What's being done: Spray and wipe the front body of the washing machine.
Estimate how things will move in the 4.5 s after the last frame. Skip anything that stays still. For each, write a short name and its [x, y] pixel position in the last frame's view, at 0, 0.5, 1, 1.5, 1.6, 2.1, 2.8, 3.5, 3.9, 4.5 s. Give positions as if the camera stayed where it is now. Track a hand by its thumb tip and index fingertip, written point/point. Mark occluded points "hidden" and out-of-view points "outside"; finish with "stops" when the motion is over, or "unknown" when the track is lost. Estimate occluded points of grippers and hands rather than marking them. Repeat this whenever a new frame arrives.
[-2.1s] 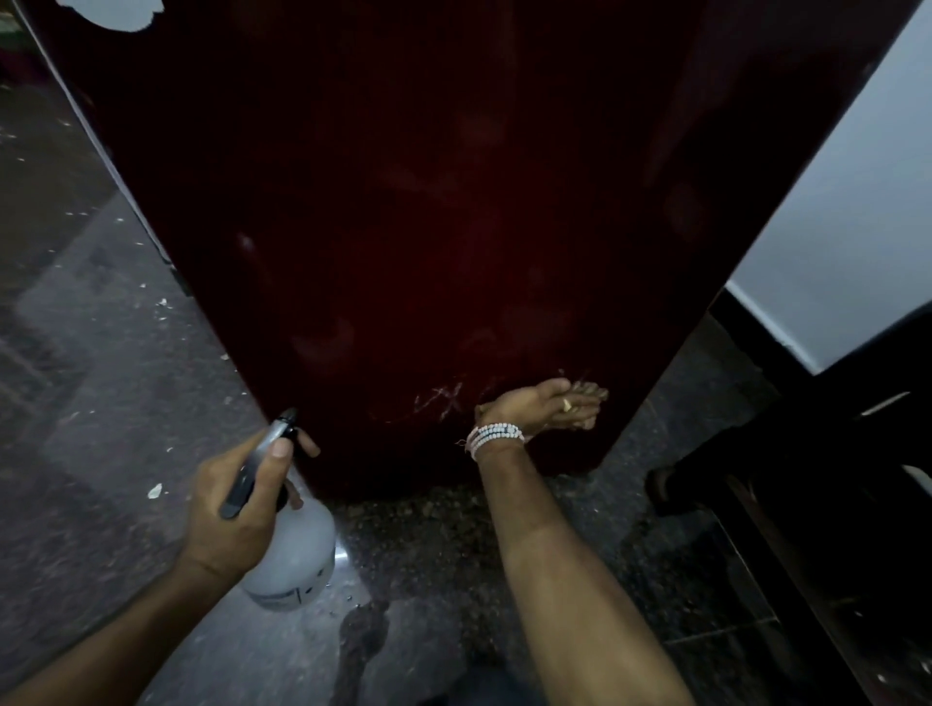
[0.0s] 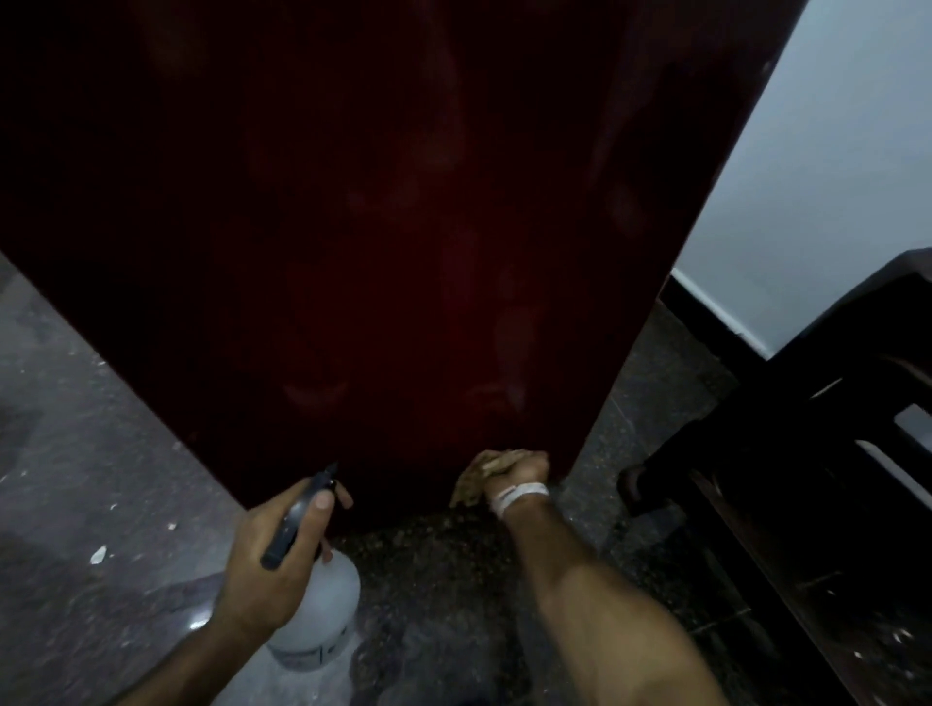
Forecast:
white spray bottle with grey nozzle: [317, 597] [373, 456] [365, 273] outside outside [22, 555] [190, 642] [212, 544] [15, 338] [276, 435]
brown patterned cloth: [489, 475] [648, 319] outside outside outside [144, 277] [335, 520] [358, 353] outside [431, 143]
left hand: [318, 483]/[345, 497] [388, 302]/[416, 341] outside/[448, 13] unknown
right hand: [527, 432]/[518, 441] [620, 288]/[654, 278] outside outside outside [132, 359]/[41, 311] [348, 565]/[305, 553] [368, 394]/[294, 363] [330, 43]/outside [390, 231]/[333, 165]

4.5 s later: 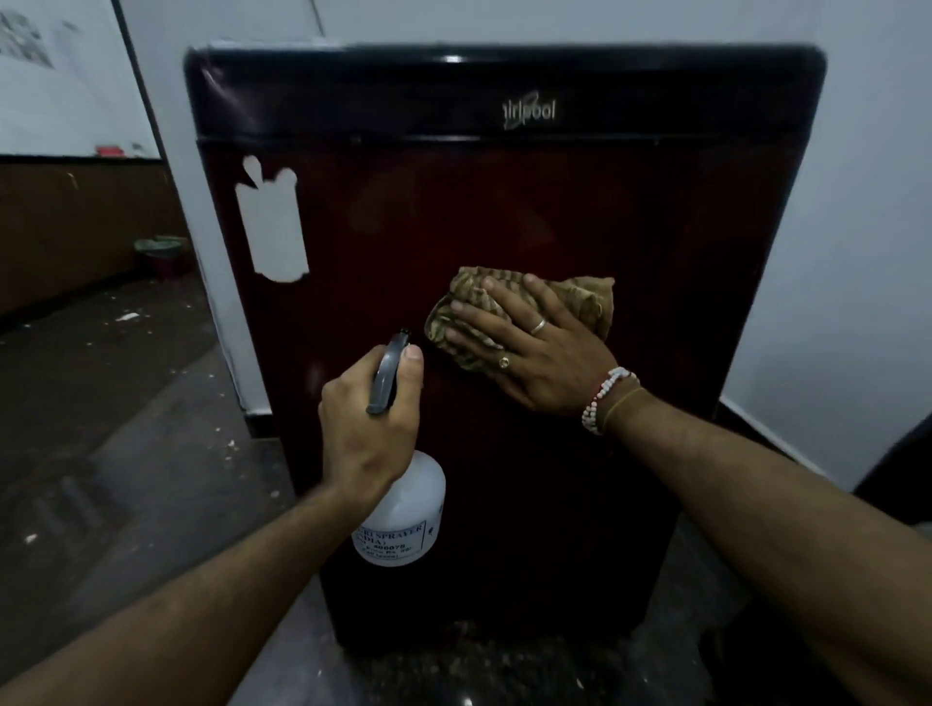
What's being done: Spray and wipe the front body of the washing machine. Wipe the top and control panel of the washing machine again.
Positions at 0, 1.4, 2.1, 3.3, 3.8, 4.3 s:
white spray bottle with grey nozzle: [400, 495] [515, 579] [490, 301] [492, 230] outside outside
brown patterned cloth: [517, 313] [599, 502] [768, 90] [770, 53] [763, 26] [767, 4]
left hand: [410, 349]/[413, 391] [524, 475]/[522, 499] [532, 12]/[539, 159] outside/[523, 88] outside outside
right hand: [485, 366]/[456, 325] [586, 528]/[557, 485] [702, 98]/[753, 20] [726, 74]/[713, 36] outside/[709, 9] [727, 14]/[706, 12]

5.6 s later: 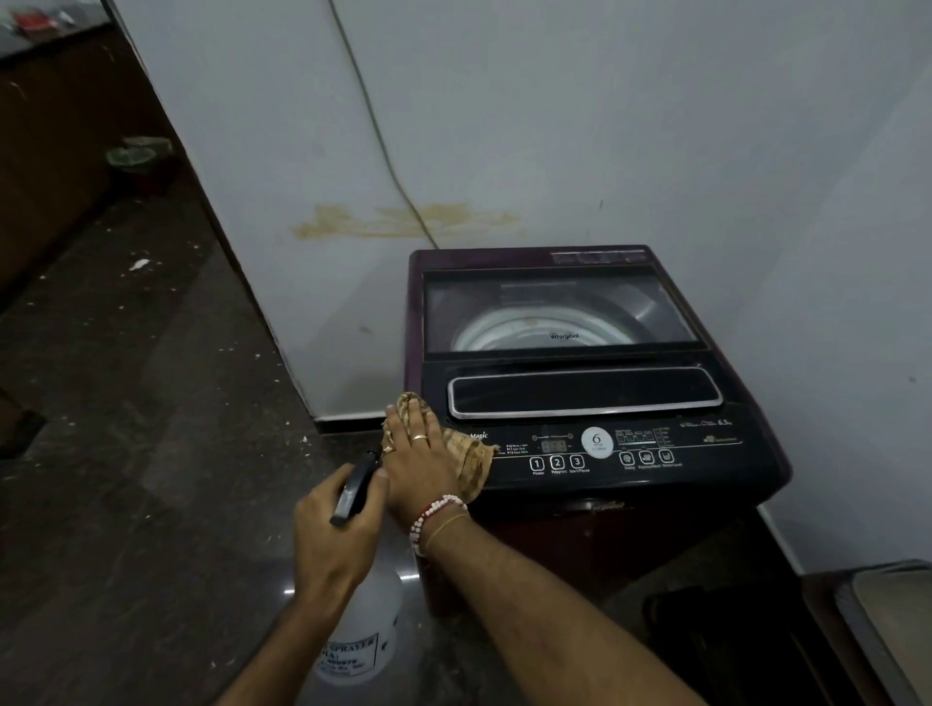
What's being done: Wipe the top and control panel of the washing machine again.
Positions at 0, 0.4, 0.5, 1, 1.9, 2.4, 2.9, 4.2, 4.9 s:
white spray bottle with grey nozzle: [361, 604] [348, 556] [353, 544] [423, 495] [637, 476] [559, 551] [406, 584] [410, 308] [407, 310]
brown patterned cloth: [440, 444] [444, 380] [466, 375] [565, 370] [760, 406] [655, 450] [467, 451] [525, 252] [552, 271]
left hand: [381, 468]/[386, 487] [367, 429]/[373, 446] [370, 418]/[378, 434] [447, 378]/[453, 402] [657, 374]/[650, 395] [574, 438]/[575, 441] [418, 457]/[427, 464] [432, 250]/[424, 268] [432, 232]/[424, 257]
right hand: [385, 454]/[396, 414] [415, 376]/[419, 357] [433, 375]/[436, 358] [534, 379]/[530, 359] [747, 418]/[739, 386] [615, 468]/[615, 430] [431, 468]/[425, 432] [513, 256]/[514, 243] [529, 274]/[535, 253]

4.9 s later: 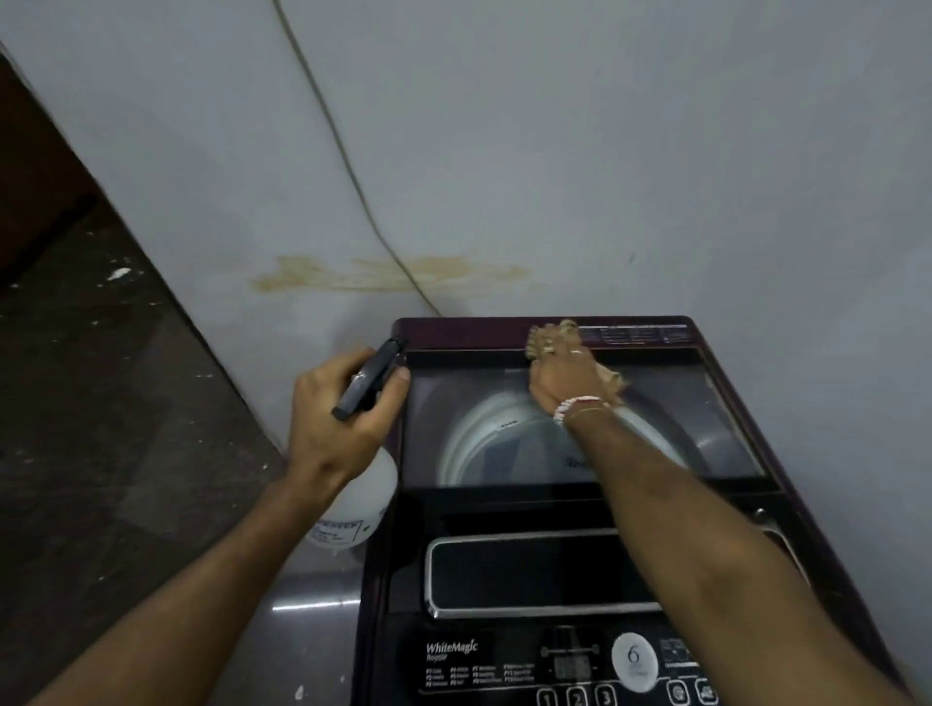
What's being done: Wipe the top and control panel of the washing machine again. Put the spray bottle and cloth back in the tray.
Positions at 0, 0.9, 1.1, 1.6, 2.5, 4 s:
white spray bottle with grey nozzle: [357, 492] [481, 537] [448, 576] outside outside outside
brown patterned cloth: [569, 358] [726, 407] [649, 415] [485, 476] [772, 477] outside
left hand: [401, 367]/[390, 396] [527, 394]/[525, 418] [495, 419]/[491, 445] [453, 576]/[452, 584] outside outside
right hand: [541, 363]/[549, 331] [697, 406]/[707, 376] [606, 422]/[611, 384] [466, 500]/[449, 443] [754, 508]/[747, 461] outside

